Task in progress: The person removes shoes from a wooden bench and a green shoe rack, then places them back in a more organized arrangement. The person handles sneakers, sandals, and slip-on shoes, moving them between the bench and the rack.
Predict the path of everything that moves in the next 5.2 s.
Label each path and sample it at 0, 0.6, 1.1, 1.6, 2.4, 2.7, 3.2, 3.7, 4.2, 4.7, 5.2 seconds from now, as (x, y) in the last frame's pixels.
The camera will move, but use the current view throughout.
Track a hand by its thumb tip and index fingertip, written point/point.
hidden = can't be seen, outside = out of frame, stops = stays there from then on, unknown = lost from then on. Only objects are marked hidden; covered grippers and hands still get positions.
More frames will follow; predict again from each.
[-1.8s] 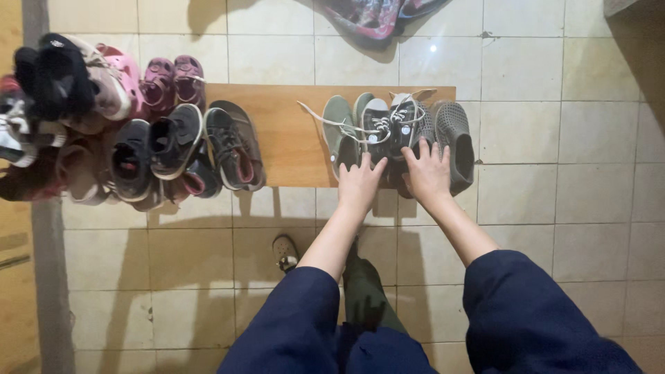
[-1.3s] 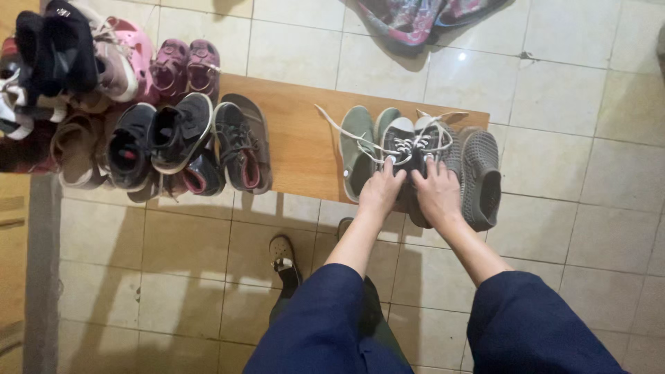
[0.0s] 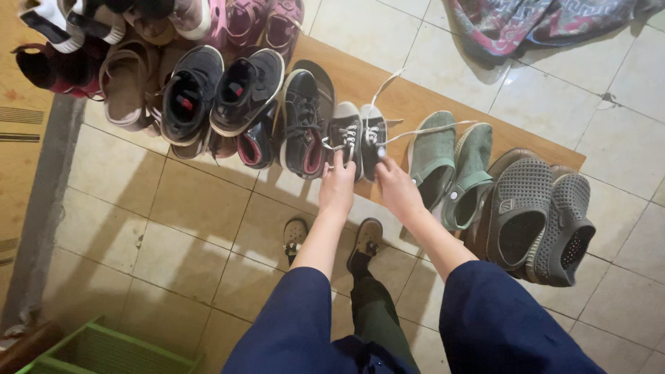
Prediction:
small black sneaker with white laces: (345, 139) (360, 136) (360, 136) (360, 136) (360, 136) (360, 136) hidden hidden hidden hidden hidden
small black sneaker with white laces: (373, 140) (387, 135) (387, 135) (387, 135) (387, 135) hidden hidden hidden hidden hidden hidden
green clog: (432, 159) (432, 159) (437, 147) (415, 138) (420, 132) (410, 138) (395, 147) stops
pair of grey perforated clogs: (538, 218) (538, 218) (538, 218) (538, 218) (533, 189) (406, 130) (350, 120) (330, 134) stops
brown loafer: hidden hidden hidden hidden hidden (546, 218) (546, 218) (546, 218) (548, 215) (600, 170) outside
left hand: (345, 176)/(349, 169) (394, 194)/(401, 172) (422, 204)/(424, 195) (407, 187)/(409, 180) (418, 192)/(423, 178) (374, 165)/(369, 134) (345, 188)/(345, 152) (455, 224)/(471, 196) (498, 256)/(509, 249) (559, 268)/(647, 234) (448, 262)/(549, 214)
right hand: (380, 179)/(379, 172) (434, 201)/(443, 184) (447, 223)/(455, 197) (457, 219)/(464, 194) (535, 222)/(551, 204) (418, 168)/(427, 146) (360, 158)/(365, 129) (509, 227)/(524, 212) (530, 271)/(544, 274) (600, 264)/(613, 263) (479, 343)/(526, 288)

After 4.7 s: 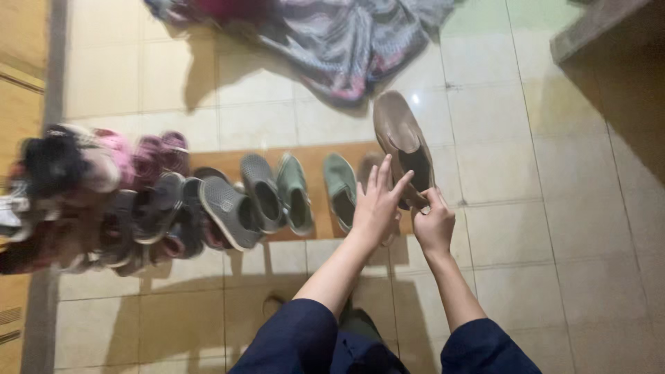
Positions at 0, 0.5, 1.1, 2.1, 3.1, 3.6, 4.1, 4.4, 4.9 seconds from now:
brown loafer: (404, 148) (128, 83) outside outside outside outside outside outside outside
left hand: (393, 215)/(411, 171) (158, 201)/(144, 174) outside outside outside outside outside outside outside
right hand: (416, 201)/(420, 196) (175, 220)/(167, 195) outside outside outside outside outside outside outside

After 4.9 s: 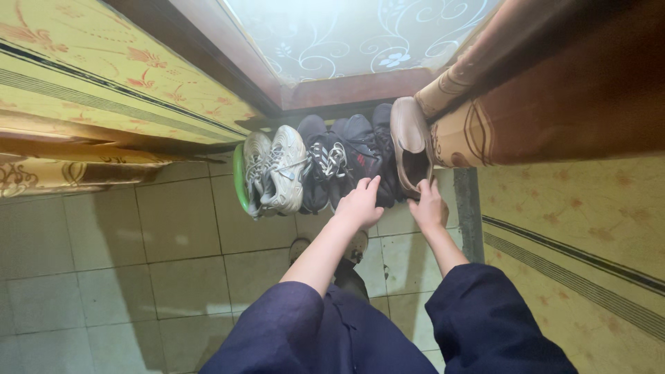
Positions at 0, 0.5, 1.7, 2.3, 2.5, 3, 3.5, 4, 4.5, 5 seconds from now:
brown loafer: (412, 144) (403, 151) (356, 162) (356, 162) (356, 162) (356, 162) (356, 162) hidden hidden hidden
left hand: (379, 211)/(376, 175) (379, 213)/(372, 178) (488, 136)/(555, 38) (445, 286)/(508, 244) (451, 344)/(525, 323) outside outside outside outside outside
right hand: (409, 201)/(420, 189) (414, 206)/(414, 175) (528, 79)/(573, 34) (475, 279)/(522, 270) (493, 348)/(544, 350) outside outside outside outside outside

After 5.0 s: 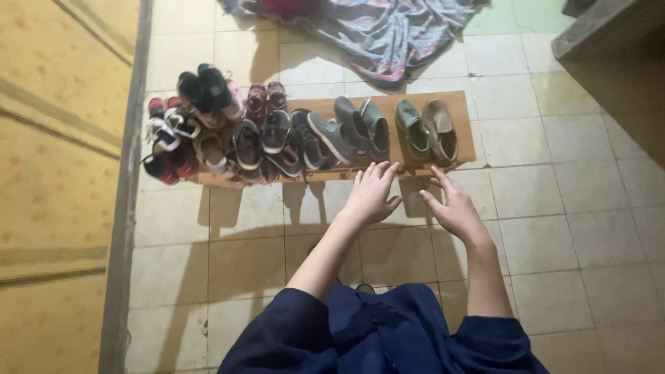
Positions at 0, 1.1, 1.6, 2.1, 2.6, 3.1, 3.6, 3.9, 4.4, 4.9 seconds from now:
brown loafer: (441, 132) (441, 132) (441, 132) (441, 132) (442, 127) (447, 121) (451, 122) (451, 75) outside outside
left hand: (399, 199)/(394, 163) (436, 146)/(430, 118) (444, 131)/(445, 103) (439, 125)/(438, 103) (434, 129)/(431, 109) (449, 136)/(429, 125) (453, 138)/(430, 126) (450, 101)/(430, 78) (434, 13)/outside (404, 21)/outside
right hand: (422, 193)/(436, 165) (467, 120)/(473, 102) (464, 114)/(465, 92) (451, 142)/(446, 121) (455, 138)/(445, 118) (463, 126)/(454, 113) (467, 123)/(464, 111) (460, 87)/(472, 61) (439, 2)/outside outside

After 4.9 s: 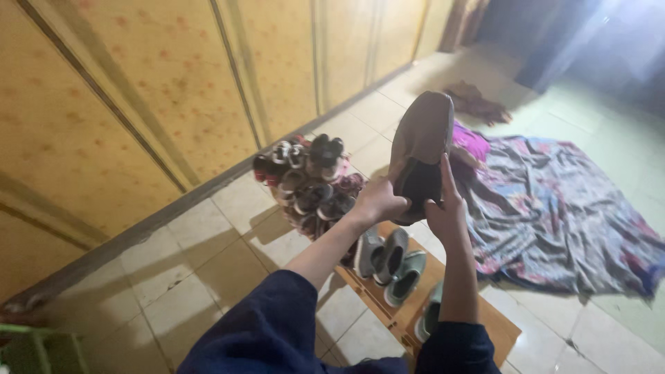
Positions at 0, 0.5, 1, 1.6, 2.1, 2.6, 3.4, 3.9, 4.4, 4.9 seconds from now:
brown loafer: (421, 156) (299, 164) (148, 220) (14, 278) outside outside outside outside outside outside
left hand: (406, 204)/(406, 152) (294, 209)/(278, 159) (178, 253)/(140, 217) (70, 292)/(7, 279) (30, 326)/outside outside outside outside outside outside
right hand: (432, 203)/(447, 151) (337, 197)/(327, 151) (203, 236)/(172, 188) (83, 264)/(11, 241) (37, 292)/outside outside outside outside outside outside

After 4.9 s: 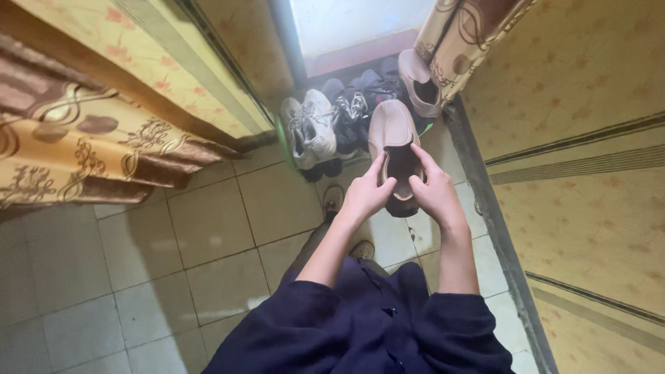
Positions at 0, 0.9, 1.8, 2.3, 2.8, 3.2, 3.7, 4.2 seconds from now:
brown loafer: (420, 83) (420, 83) (418, 96) (424, 96) (427, 98) (429, 133) stops
brown loafer: (396, 156) (376, 90) (384, 87) (391, 93) (396, 100) (400, 135) stops
left hand: (394, 180)/(382, 149) (384, 158)/(383, 136) (385, 149)/(386, 134) (386, 157)/(396, 140) (396, 155)/(406, 136) (442, 130)/(454, 105) (541, 182)/(593, 134) (562, 279)/(628, 252)
right hand: (415, 177)/(416, 145) (398, 122)/(404, 102) (420, 141)/(426, 135) (421, 151)/(427, 138) (422, 151)/(431, 129) (450, 123)/(464, 102) (564, 168)/(600, 147) (595, 272)/(637, 264)

